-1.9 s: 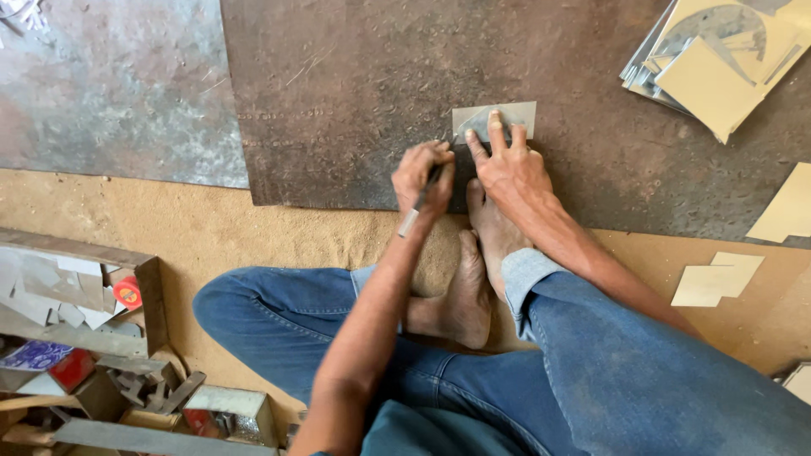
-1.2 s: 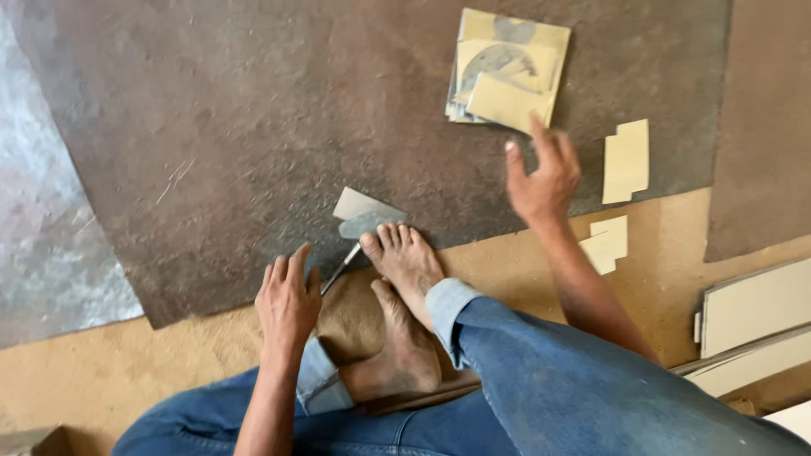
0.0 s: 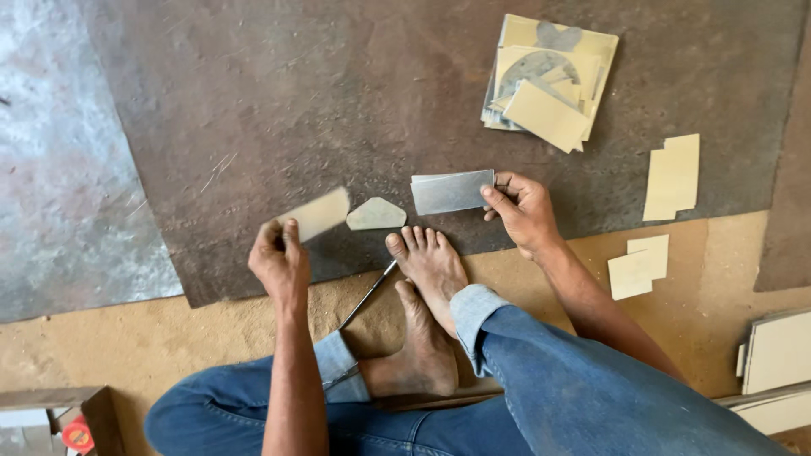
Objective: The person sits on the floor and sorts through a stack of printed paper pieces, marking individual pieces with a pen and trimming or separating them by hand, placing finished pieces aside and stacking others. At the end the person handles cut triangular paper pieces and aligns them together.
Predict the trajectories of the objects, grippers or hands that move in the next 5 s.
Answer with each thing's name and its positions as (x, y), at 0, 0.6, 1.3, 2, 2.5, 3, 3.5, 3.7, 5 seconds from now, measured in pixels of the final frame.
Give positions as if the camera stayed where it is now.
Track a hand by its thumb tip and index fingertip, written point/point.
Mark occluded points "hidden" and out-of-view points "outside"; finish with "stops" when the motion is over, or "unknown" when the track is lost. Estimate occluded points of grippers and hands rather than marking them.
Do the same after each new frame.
rectangular sheet piece: (313, 217) (393, 188) (400, 197) (398, 198) (372, 199) (353, 201) (351, 205) (382, 186) (685, 186)
bunch of rectangular sheet pieces: (452, 191) (440, 196) (431, 198) (430, 202) (405, 201) (382, 200) (382, 205) (361, 180) (680, 187)
rectangular sheet piece: (547, 115) (547, 115) (547, 115) (546, 113) (497, 160) (471, 184) stops
rectangular sheet piece: hidden hidden hidden hidden hidden (482, 164) (451, 199) (433, 188) (680, 186)
left hand: (294, 220)/(298, 226) (370, 200)/(371, 199) (375, 210)/(378, 212) (373, 211)/(376, 210) (348, 216)/(352, 214) (325, 218)/(329, 219) (324, 221)/(326, 221) (358, 203)/(360, 201) (378, 229)/(363, 207)
right hand: (484, 190)/(483, 188) (457, 195)/(452, 194) (496, 169)/(513, 143) (556, 152)/(585, 104) (521, 182)/(528, 180) (514, 166)/(523, 166) (482, 203)/(490, 204) (445, 189)/(445, 180) (691, 216)/(690, 219)

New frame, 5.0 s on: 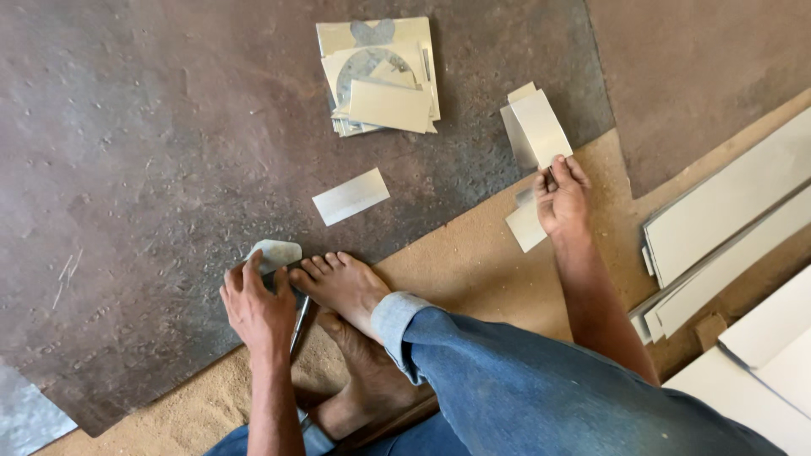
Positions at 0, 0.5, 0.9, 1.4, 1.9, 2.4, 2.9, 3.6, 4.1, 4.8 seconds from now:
metal scribing pen: (299, 324) (299, 324) (299, 324) (299, 324) (299, 324) (299, 324) (299, 324) (302, 313) (158, 377) (296, 194)
rounded grey metal template: (275, 255) (274, 254) (236, 280) (271, 236) (284, 226) (284, 225) (285, 225) (283, 227) (289, 224) (291, 226)
rectangular sheet piece: (351, 196) (351, 196) (346, 206) (299, 233) (276, 222) (276, 223) (278, 224) (275, 224) (282, 221) (284, 222)
left hand: (279, 268)/(255, 252) (276, 263)/(238, 246) (229, 288)/(232, 285) (247, 256)/(237, 244) (278, 252)/(255, 235) (281, 255)/(259, 234) (281, 254)/(262, 234) (301, 340)/(293, 326) (214, 323)/(219, 301) (308, 218)/(316, 216)
right hand: (558, 154)/(558, 157) (474, 174)/(479, 158) (376, 197)/(376, 185) (314, 213)/(309, 209) (309, 231)/(296, 205) (313, 228)/(304, 206) (314, 226)/(305, 207) (301, 259)/(279, 236) (307, 250)/(288, 232) (313, 267)/(311, 255)

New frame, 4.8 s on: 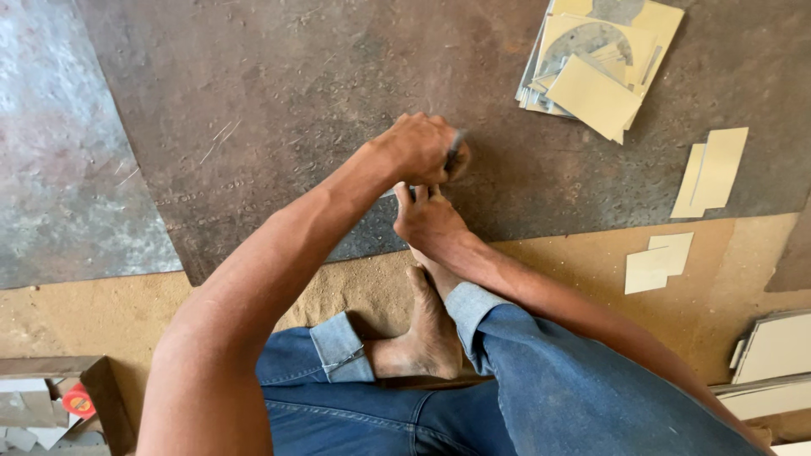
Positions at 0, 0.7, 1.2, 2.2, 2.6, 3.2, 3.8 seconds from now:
metal scribing pen: (455, 148) (358, 125) (347, 186) (346, 245) (398, 276) stops
rounded grey metal template: (411, 168) (411, 170) (411, 169) (411, 200) stops
rectangular sheet piece: (401, 180) (402, 176) (392, 186) (391, 248) (429, 209) (406, 204) (374, 195)
pair of rectangular sheet pieces: (593, 98) (593, 98) (593, 98) (593, 98) (593, 98) (593, 94) (543, 178)
left hand: (438, 171)/(447, 172) (393, 147)/(396, 147) (382, 170)/(379, 167) (352, 265)/(344, 267) (383, 223)/(383, 183) (375, 217)/(362, 215) (339, 212)/(338, 224)
right hand: (416, 216)/(418, 205) (426, 203)/(413, 179) (420, 205)/(406, 177) (450, 190)/(437, 172) (601, 126)/(666, 75) (580, 137)/(620, 84) (559, 182)/(562, 172)

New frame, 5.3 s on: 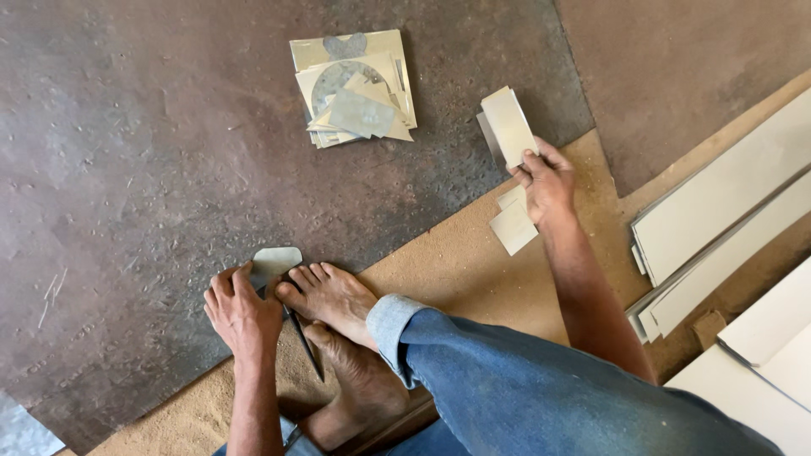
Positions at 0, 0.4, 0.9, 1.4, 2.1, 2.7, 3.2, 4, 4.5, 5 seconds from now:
metal scribing pen: (305, 343) (305, 343) (305, 343) (305, 343) (305, 343) (307, 316) (192, 366) hidden hidden hidden
rounded grey metal template: (274, 262) (271, 267) (273, 267) (255, 266) outside hidden hidden hidden hidden hidden
rectangular sheet piece: (509, 127) (495, 116) stops
pair of small square sheet pieces: (513, 222) (516, 219) (515, 223) (510, 134) (503, 137) (496, 140) stops
grey rectangular metal template: (361, 114) (361, 114) (361, 114) (361, 114) (361, 114) (361, 114) (358, 110) (355, 144) (255, 288) (272, 307)
triangular sheet piece: (387, 119) (387, 119) (387, 119) (387, 119) (387, 119) (387, 119) (387, 119) (387, 119) (387, 119) (356, 111)
left hand: (272, 280)/(246, 265) (274, 282)/(241, 271) (277, 282)/(244, 272) (258, 279)/(242, 287) outside (318, 320)/(289, 310) (191, 410)/(192, 400) unknown
right hand: (529, 151)/(530, 138) (521, 205)/(554, 178) (507, 235)/(536, 211) (514, 145)/(537, 118) (326, 269)/(315, 248) (385, 138)/(389, 88) (384, 136)/(376, 104) (374, 155)/(374, 150) (351, 168)/(350, 114) (380, 139)/(378, 79)

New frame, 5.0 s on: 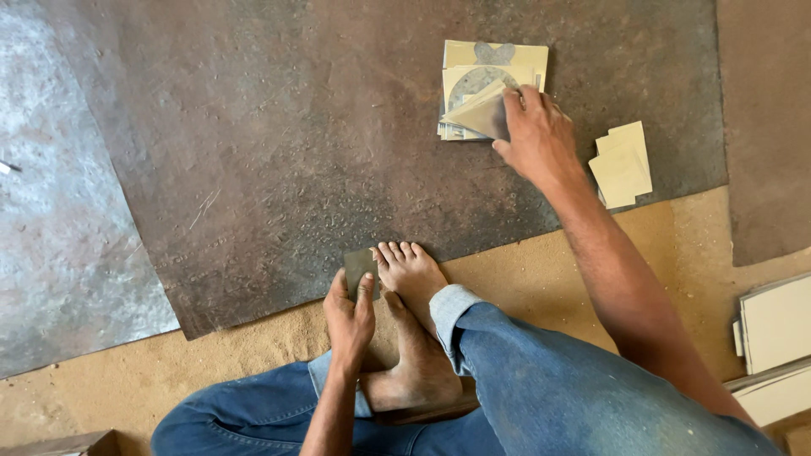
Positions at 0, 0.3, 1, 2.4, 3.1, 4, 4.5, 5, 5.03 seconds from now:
grey rectangular metal template: (361, 274) (362, 279) (359, 278) (376, 229) (401, 264) (378, 232) (379, 229) (408, 233) (404, 231)
triangular sheet piece: (484, 117) (510, 145) hidden (407, 223) (410, 210) (423, 225) (425, 225) (396, 209) (391, 205)
left hand: (367, 275)/(366, 269) (365, 279)/(360, 265) (359, 279)/(360, 263) (380, 244)/(384, 221) (404, 269)/(403, 252) (379, 243)/(374, 227) (390, 245)/(390, 227) (402, 255)/(402, 239) (401, 250)/(398, 235)
right hand: (496, 148)/(512, 91) (502, 158)/(486, 116) (434, 197)/(425, 163) (446, 180)/(401, 192) (439, 167)/(396, 187) (477, 185)/(425, 205) (481, 185)/(423, 204) (439, 166)/(390, 182) (432, 162)/(386, 176)

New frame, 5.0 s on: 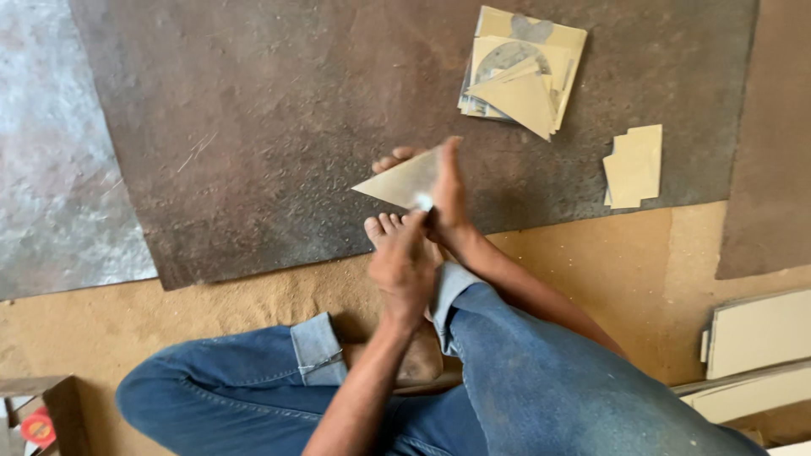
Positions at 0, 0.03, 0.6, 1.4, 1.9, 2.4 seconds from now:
grey rectangular metal template: (421, 206) (416, 204) (377, 240) (415, 200) (404, 203) (453, 235)
triangular sheet piece: (408, 180) (403, 174) (381, 149) stops
triangular sheet piece: (520, 100) (520, 100) (502, 93) (459, 175) (443, 192) (443, 183)
left hand: (408, 229)/(411, 212) (407, 224)/(406, 207) (377, 242)/(370, 224) (406, 216)/(407, 194) (414, 215)/(423, 199) (424, 242)/(439, 223)
right hand: (458, 140)/(401, 150) (451, 135)/(398, 143) (507, 132)/(523, 76) (497, 148)/(445, 139) (481, 158)/(429, 161) (474, 158)/(426, 166)

